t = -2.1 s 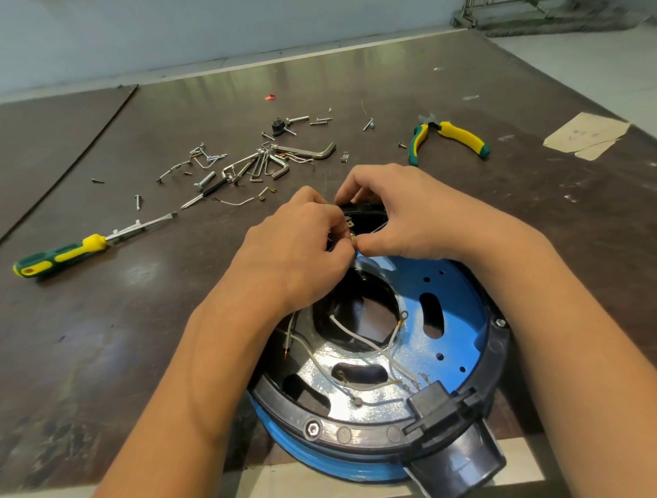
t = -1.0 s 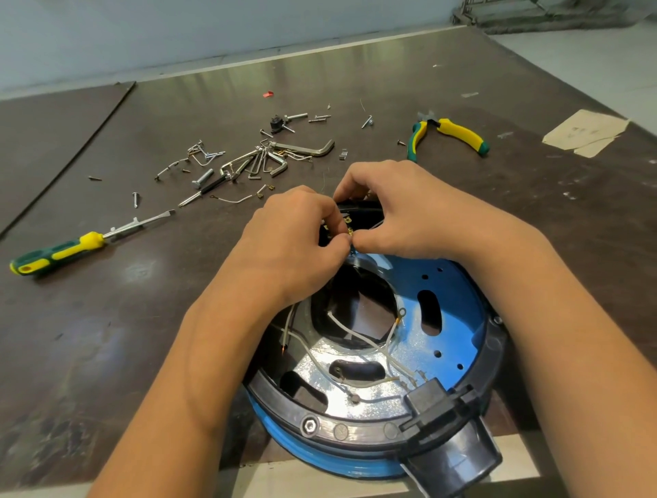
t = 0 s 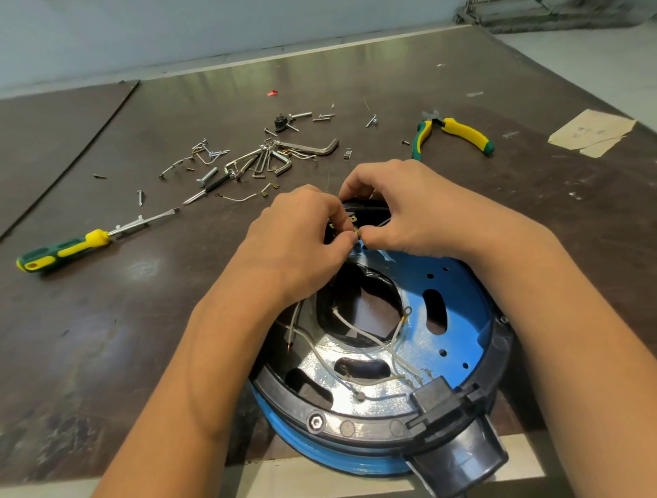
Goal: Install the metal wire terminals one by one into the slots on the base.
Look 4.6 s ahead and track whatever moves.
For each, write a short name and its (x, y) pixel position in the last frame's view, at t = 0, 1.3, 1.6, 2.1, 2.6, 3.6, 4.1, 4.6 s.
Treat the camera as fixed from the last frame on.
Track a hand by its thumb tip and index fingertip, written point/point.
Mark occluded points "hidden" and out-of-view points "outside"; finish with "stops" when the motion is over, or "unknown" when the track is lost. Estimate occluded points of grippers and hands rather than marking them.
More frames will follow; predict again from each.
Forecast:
round blue and black appliance base: (381, 331) (376, 323) (377, 323) (374, 318) (377, 313) (377, 288) (368, 278) (368, 277)
white wire with metal terminals: (383, 223) (383, 222) (379, 226) (369, 246) (357, 240) (367, 234) stops
left hand: (361, 228)/(355, 234) (314, 236)/(305, 207) (302, 267)/(294, 269) (293, 268)/(285, 282) (319, 286)/(300, 304) (271, 304)/(260, 261) (278, 330)/(268, 288) (273, 331)/(275, 297)
right hand: (350, 231)/(335, 194) (403, 207)/(397, 201) (400, 219)/(395, 219) (367, 291)/(379, 294) (375, 279)/(358, 280) (416, 256)/(384, 246) (366, 281)/(367, 294) (363, 298)/(366, 313)

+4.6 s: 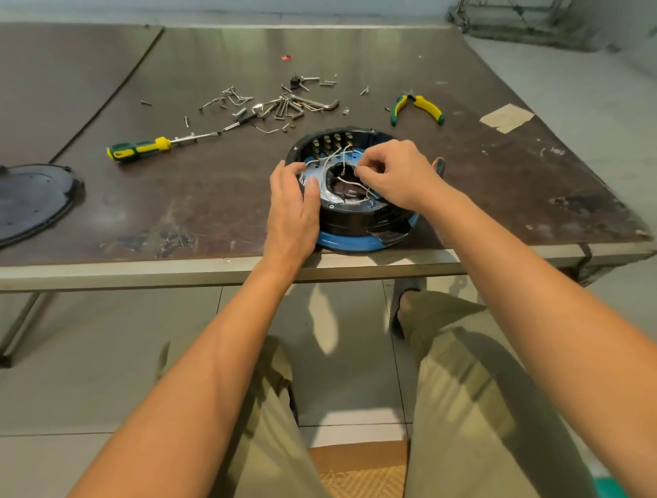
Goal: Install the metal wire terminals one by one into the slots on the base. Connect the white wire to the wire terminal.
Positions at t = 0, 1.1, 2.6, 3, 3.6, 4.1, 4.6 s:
round blue and black appliance base: (354, 188) (352, 205) stops
white wire with metal terminals: hidden (385, 329) hidden hidden (432, 372) (466, 204) (409, 147)
left hand: (310, 178)/(306, 171) (341, 225)/(351, 209) unknown
right hand: (356, 167)/(356, 180) (419, 178)/(411, 182) unknown

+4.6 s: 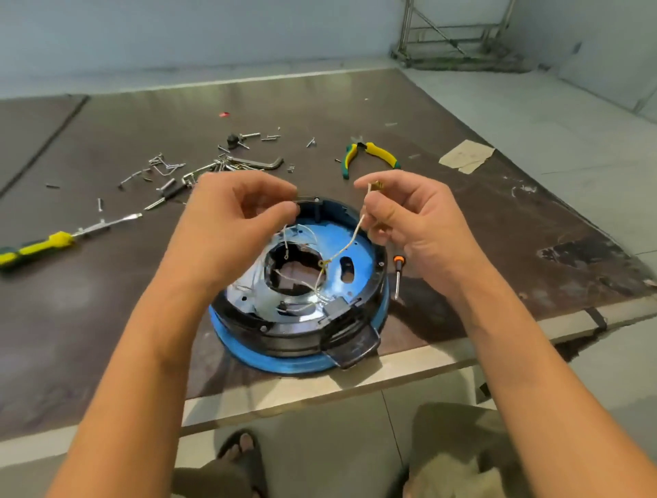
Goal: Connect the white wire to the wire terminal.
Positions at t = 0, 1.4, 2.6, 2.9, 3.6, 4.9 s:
round blue and black appliance base: (300, 282) (312, 305) (316, 310) stops
white wire with metal terminals: (355, 234) (328, 254) (310, 241) stops
left hand: (293, 210)/(297, 197) (291, 238)/(287, 244) (276, 251)/(272, 259) (273, 252)/(272, 258) (274, 241)/(268, 253) (279, 248)/(272, 258)
right hand: (363, 198)/(355, 187) (291, 241)/(296, 234) (292, 245)/(284, 209) (292, 243)/(284, 209) (291, 246)/(284, 208) (289, 240)/(285, 208)

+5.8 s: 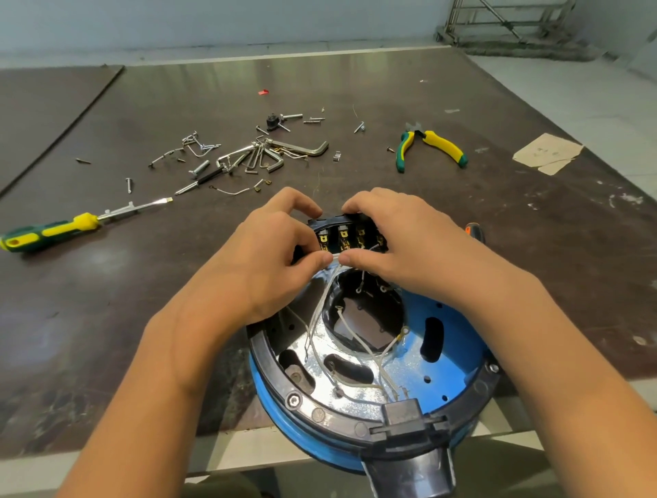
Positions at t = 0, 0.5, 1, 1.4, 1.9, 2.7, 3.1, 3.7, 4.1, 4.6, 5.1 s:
round blue and black appliance base: (372, 334) (371, 335) (369, 334) (372, 334) (375, 333) (375, 330) (360, 318) (351, 311) (351, 311) (351, 311) (347, 320)
white wire with metal terminals: (375, 246) (370, 246) (372, 246) hidden hidden hidden hidden (340, 252) stops
short white wire with brass terminal: (235, 192) (235, 192) (235, 192) (235, 192) (235, 192) (235, 192) (235, 192) (235, 192) (235, 182) (243, 194) (299, 205)
left hand: (337, 255)/(321, 270) (332, 256)/(320, 268) (329, 252)/(321, 264) (328, 246)/(320, 256) (340, 249)/(322, 217) (341, 245)/(328, 199) (315, 238)/(311, 201) (224, 209)/(241, 198) (197, 226)/(204, 206) (237, 190)/(241, 178) (290, 204)/(293, 203)
right hand: (335, 255)/(339, 209) (332, 256)/(336, 210) (333, 253)/(337, 210) (341, 244)/(337, 210) (348, 238)/(338, 207) (346, 238)/(338, 207) (331, 231)/(323, 200) (266, 179)/(257, 170) (265, 189)/(260, 190) (261, 202)/(253, 198) (310, 210)/(316, 214)

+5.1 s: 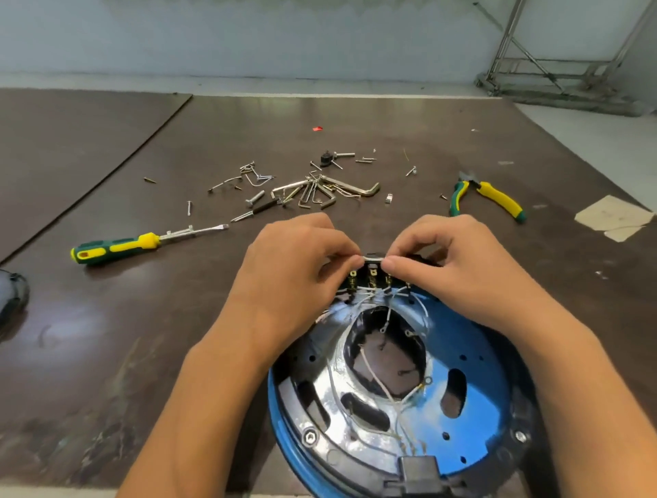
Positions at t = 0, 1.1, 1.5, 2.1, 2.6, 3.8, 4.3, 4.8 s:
short white wire with brass terminal: (374, 259) (367, 289) stops
left hand: (363, 256)/(365, 254) (363, 286)/(358, 288) (358, 285)/(358, 287) (362, 289)/(359, 294) (361, 286)/(358, 290) (359, 281)/(356, 286) stops
right hand: (381, 264)/(387, 268) (369, 292)/(375, 290) (369, 290)/(375, 289) (369, 294)/(374, 288) (370, 293)/(374, 288) (380, 290)/(376, 287) (381, 284)/(379, 283) (375, 281)/(359, 247)

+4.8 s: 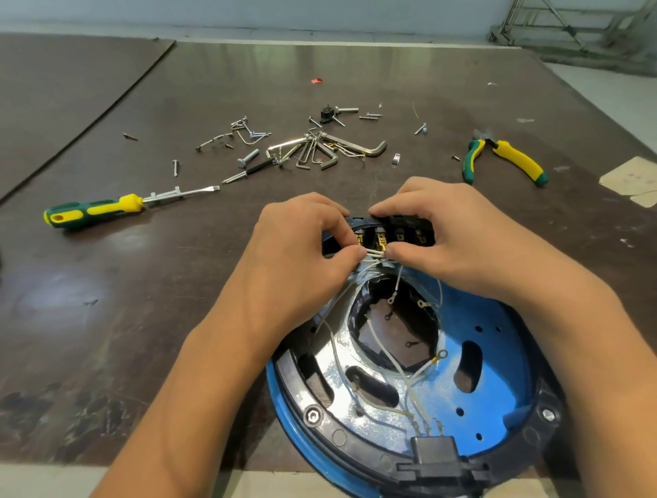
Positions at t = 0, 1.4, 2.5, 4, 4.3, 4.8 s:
round blue and black appliance base: (411, 347) (403, 342) (403, 342) (396, 337) (328, 306) (297, 299)
left hand: (366, 248)/(358, 251) (363, 245)/(365, 178) (376, 244)/(371, 194) (375, 234)/(368, 201) (299, 218)/(291, 192) (259, 213)/(246, 187)
right hand: (382, 247)/(365, 209) (382, 236)/(366, 203) (383, 236)/(367, 204) (401, 200)/(388, 175) (499, 176)/(484, 162) (429, 238)/(425, 210)

